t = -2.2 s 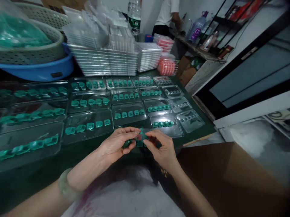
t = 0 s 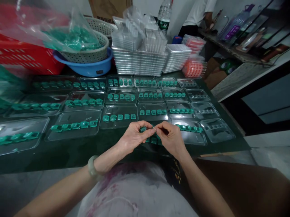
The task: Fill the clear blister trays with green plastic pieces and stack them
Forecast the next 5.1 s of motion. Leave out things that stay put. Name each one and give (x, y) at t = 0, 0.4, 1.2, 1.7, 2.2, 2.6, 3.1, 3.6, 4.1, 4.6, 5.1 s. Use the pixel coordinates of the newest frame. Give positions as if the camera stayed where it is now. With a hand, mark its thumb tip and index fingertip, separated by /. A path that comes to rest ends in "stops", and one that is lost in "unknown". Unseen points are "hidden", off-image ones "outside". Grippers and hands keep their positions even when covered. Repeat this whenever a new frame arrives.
green plastic piece: (154, 128) (157, 129) (156, 130) (157, 128) (160, 130) (163, 132) (170, 132) (173, 126) (205, 109) (211, 125) (208, 125)
handful of green plastic pieces: (143, 130) hidden hidden (144, 134) (147, 137) (151, 138) (155, 136) (160, 133) (151, 125) (148, 126) (148, 128)
left hand: (155, 129)/(154, 130) (153, 138)/(160, 133) (154, 137)/(153, 139) (157, 126)/(154, 129) (160, 125)/(158, 130) (163, 127)/(159, 132) (172, 131)/(166, 133) (172, 124)/(166, 127) (161, 119)/(163, 120) (157, 122)/(158, 121) (157, 123)/(158, 123)
right hand: (157, 128)/(155, 131) (157, 130)/(158, 134) (156, 129)/(160, 135) (162, 133)/(157, 128) (164, 135)/(161, 129) (164, 134)/(164, 132) (171, 135)/(170, 132) (173, 131)/(173, 129) (204, 108)/(203, 107) (213, 125)/(212, 124) (211, 126)/(209, 125)

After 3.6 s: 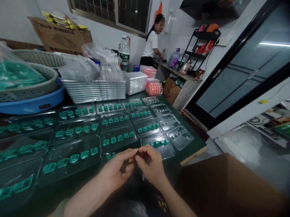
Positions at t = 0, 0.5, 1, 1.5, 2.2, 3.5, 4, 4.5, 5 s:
green plastic piece: (137, 153) (167, 122) (176, 135) (174, 136) (175, 136) (169, 148) (168, 147) (167, 154) (167, 153)
handful of green plastic pieces: (124, 166) (114, 159) (111, 161) (112, 164) (116, 163) (156, 157) (154, 157) (152, 162) (152, 164)
left hand: (136, 150)/(132, 155) (125, 148)/(128, 147) (121, 152)/(124, 150) (122, 154)/(124, 152) (127, 151)/(130, 150) (167, 145)/(164, 149) (167, 145)/(167, 150) (164, 150)/(162, 157) (164, 153)/(164, 155)
right hand: (138, 157)/(137, 155) (167, 122)/(167, 121) (177, 136)/(177, 135) (176, 137)/(175, 136) (175, 136)/(175, 136) (168, 152)/(166, 148) (170, 149)/(166, 147) (168, 157)/(170, 161) (165, 155)/(168, 160)

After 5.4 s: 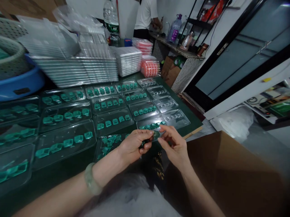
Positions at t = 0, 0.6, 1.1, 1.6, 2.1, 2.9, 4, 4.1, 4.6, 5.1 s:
green plastic piece: (157, 134) (172, 119) stops
green plastic piece: hidden hidden hidden hidden hidden (123, 145) (115, 143) (115, 143) (119, 140) (121, 144)
handful of green plastic pieces: (145, 143) (144, 144) (111, 142) (95, 140) (71, 152) (92, 159) (100, 150) (100, 151) (104, 155) (109, 159)
left hand: (155, 133)/(153, 137) (154, 136)/(157, 135) (122, 132)/(125, 129) (106, 131)/(109, 126) (84, 138)/(88, 136) (106, 144)/(108, 143) (115, 144)/(115, 148) (115, 145)/(116, 149) (116, 143)/(121, 147) (122, 143)/(122, 151)
right hand: (160, 139)/(161, 127) (173, 122)/(171, 119) (169, 118)/(166, 116) (172, 119)/(170, 116) (170, 118)/(170, 112) (126, 147)/(126, 145) (115, 151)/(118, 143) (117, 149)/(117, 143) (121, 143)/(119, 142) (126, 148)/(123, 142)

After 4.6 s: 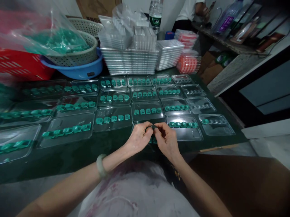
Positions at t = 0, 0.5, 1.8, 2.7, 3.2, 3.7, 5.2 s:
green plastic piece: (153, 127) (158, 130) (213, 119) (210, 119) (209, 120) (210, 119) (209, 121)
handful of green plastic pieces: (143, 135) (147, 140) (145, 137) hidden hidden hidden (122, 131)
left hand: (152, 128)/(154, 133) (160, 129)/(157, 136) (158, 128)/(159, 133) unknown
right hand: (156, 130)/(153, 128) (161, 135)/(160, 129) (212, 119)/(211, 117) (215, 121)/(210, 115) (212, 121)/(210, 121) (211, 121)/(211, 121) (153, 128)/(146, 125)

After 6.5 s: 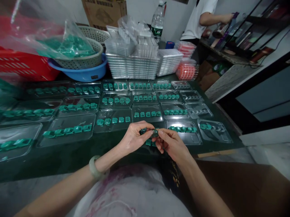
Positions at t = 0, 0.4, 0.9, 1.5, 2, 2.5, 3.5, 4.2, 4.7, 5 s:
green plastic piece: (155, 133) (159, 131) (175, 134) (219, 125) (215, 125) stops
green plastic piece: hidden hidden hidden hidden hidden hidden (140, 128) (166, 128) (233, 125) (223, 126)
handful of green plastic pieces: (143, 131) (145, 132) (160, 143) (150, 136) (148, 135) (117, 131) hidden hidden hidden hidden
left hand: (153, 131)/(156, 131) (157, 130)/(159, 134) (172, 135)/(170, 140) (162, 130)/(163, 130) (159, 126)/(161, 127) (127, 122)/(129, 121) (139, 128)/(139, 129) (161, 125)/(160, 134) (155, 126)/(152, 125) (147, 124)/(144, 121)
right hand: (160, 132)/(154, 135) (161, 134)/(160, 130) (173, 139)/(173, 134) (217, 125)/(218, 125) (212, 125)/(212, 126) (187, 129)/(184, 124) (145, 128)/(143, 125) (161, 135)/(160, 127) (232, 126)/(230, 123) (223, 126)/(222, 124)

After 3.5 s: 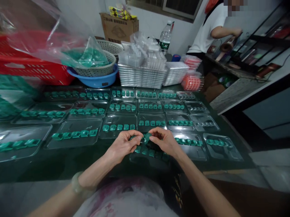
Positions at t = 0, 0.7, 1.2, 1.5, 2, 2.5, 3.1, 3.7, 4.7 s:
green plastic piece: (146, 138) (173, 141) (243, 143) (232, 142) (229, 141) (227, 142) (225, 144) stops
left hand: (144, 137)/(144, 138) (167, 137)/(165, 146) (160, 137)/(157, 135) (153, 134)/(149, 130) (151, 133)/(147, 130) (129, 128)/(129, 128) (134, 133)/(134, 135) (151, 138)/(151, 141) (150, 137)/(151, 137)
right hand: (150, 138)/(148, 135) (167, 147)/(166, 139) (242, 143)/(240, 140) (231, 142)/(230, 140) (227, 141)/(223, 141) (209, 140)/(207, 133) (152, 139)/(147, 137) (155, 138)/(153, 149) (156, 138)/(152, 144)

